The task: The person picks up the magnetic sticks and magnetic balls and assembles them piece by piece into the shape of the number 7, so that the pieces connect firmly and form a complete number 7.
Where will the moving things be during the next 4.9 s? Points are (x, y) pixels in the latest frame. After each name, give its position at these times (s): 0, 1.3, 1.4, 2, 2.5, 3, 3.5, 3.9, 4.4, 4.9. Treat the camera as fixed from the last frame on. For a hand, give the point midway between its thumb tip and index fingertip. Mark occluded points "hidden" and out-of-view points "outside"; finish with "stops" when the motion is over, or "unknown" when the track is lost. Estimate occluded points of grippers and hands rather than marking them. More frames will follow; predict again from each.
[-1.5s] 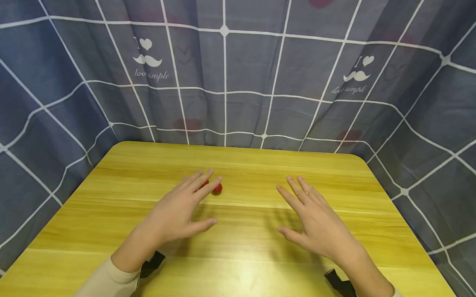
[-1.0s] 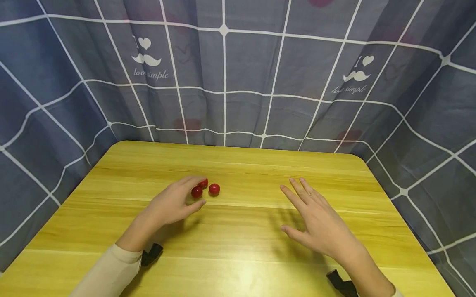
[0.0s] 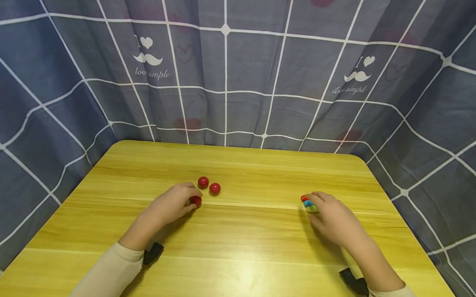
red magnetic ball: (196, 201) (211, 221) (213, 222) (220, 230) (221, 233) stops
yellow-green magnetic stick: (313, 209) (308, 226) (305, 227) (283, 231) (265, 234) (249, 236) (238, 237) stops
left hand: (195, 205) (211, 225) (212, 226) (219, 234) (221, 237) (222, 240) stops
right hand: (307, 208) (309, 231) (306, 233) (284, 236) (268, 237) (251, 239) (242, 241) (239, 240) (239, 239) (238, 221)

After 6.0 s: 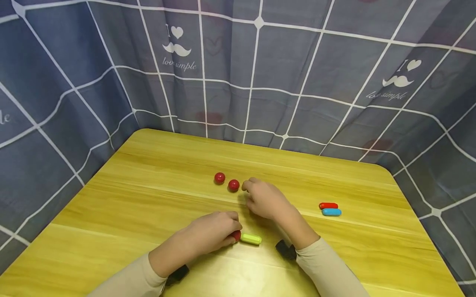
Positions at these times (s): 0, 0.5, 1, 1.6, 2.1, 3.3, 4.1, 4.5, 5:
red magnetic ball: (236, 236) (236, 236) (237, 236) (238, 236) (238, 236) (240, 231) (249, 227) stops
red magnetic ball: (234, 186) (233, 186) (240, 196) (255, 206) (267, 215) (277, 233) stops
yellow-green magnetic stick: (251, 239) (251, 239) (251, 239) (251, 239) (251, 239) (255, 233) (263, 228) stops
left hand: (233, 242) (234, 243) (235, 243) (235, 243) (235, 242) (239, 236) (246, 233) stops
right hand: (244, 195) (232, 186) (236, 197) (252, 208) (265, 221) (277, 239) (275, 238) (303, 222) (331, 215)

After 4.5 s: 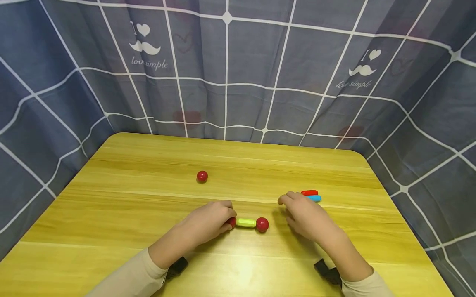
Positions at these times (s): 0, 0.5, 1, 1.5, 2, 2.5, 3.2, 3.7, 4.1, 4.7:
blue magnetic stick: (314, 198) (309, 200) (312, 202) (313, 206) (313, 209) (305, 218) (283, 238) (269, 250) (263, 250) (261, 244)
right hand: (283, 212) (309, 203) (311, 204) (311, 210) (311, 214) (303, 223) (282, 240) (267, 251) (263, 253) (264, 246)

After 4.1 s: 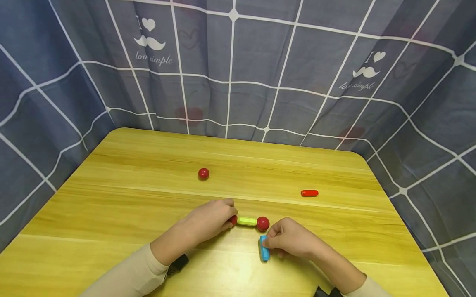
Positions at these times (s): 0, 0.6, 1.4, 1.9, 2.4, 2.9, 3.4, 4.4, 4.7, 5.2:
red magnetic stick: (309, 193) (309, 193) (309, 193) (309, 193) (309, 193) (310, 192) (310, 194) (306, 201) (301, 208) (290, 221)
right hand: (264, 251) (265, 244) (265, 245) (270, 242) (290, 218) (307, 198) (308, 197) (305, 205) (301, 213) (289, 227)

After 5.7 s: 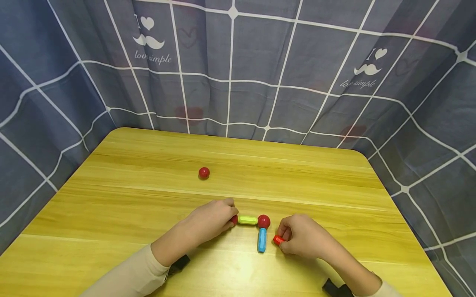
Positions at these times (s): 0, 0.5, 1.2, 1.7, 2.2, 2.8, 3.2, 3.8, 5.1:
red magnetic stick: (280, 241) (273, 257) (266, 266) (263, 267) (264, 273) (266, 274) (263, 275) (262, 264) (256, 260)
right hand: (280, 247) (276, 265) (270, 275) (267, 277) (263, 280) (271, 278) (266, 282) (264, 271) (259, 268)

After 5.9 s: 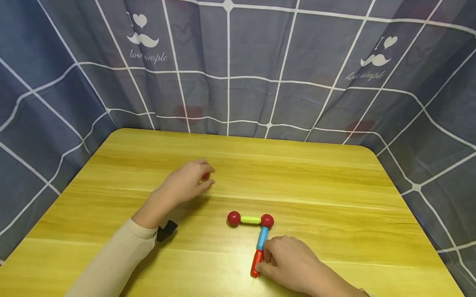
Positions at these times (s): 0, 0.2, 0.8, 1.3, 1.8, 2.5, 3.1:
red magnetic ball: (234, 219) (234, 219) (234, 219) (232, 219) (232, 216) (230, 211) (230, 209)
red magnetic ball: (267, 221) (267, 221) (267, 221) (266, 219) (266, 218) (263, 210) (262, 208)
red magnetic ball: (205, 175) (204, 173) (201, 184) (201, 206) (216, 237) (234, 255) (244, 268)
yellow-green magnetic stick: (251, 219) (251, 219) (251, 219) (249, 219) (249, 216) (247, 210) (246, 208)
blue magnetic stick: (263, 238) (263, 238) (263, 235) (262, 233) (262, 231) (260, 222) (259, 219)
red magnetic stick: (257, 263) (256, 264) (256, 265) (257, 265) (255, 263) (256, 252) (255, 252)
left hand: (211, 179) (206, 171) (200, 187) (199, 213) (216, 246) (232, 263) (245, 278)
right hand: (261, 270) (261, 265) (251, 270) (252, 269) (250, 268) (250, 257) (250, 256)

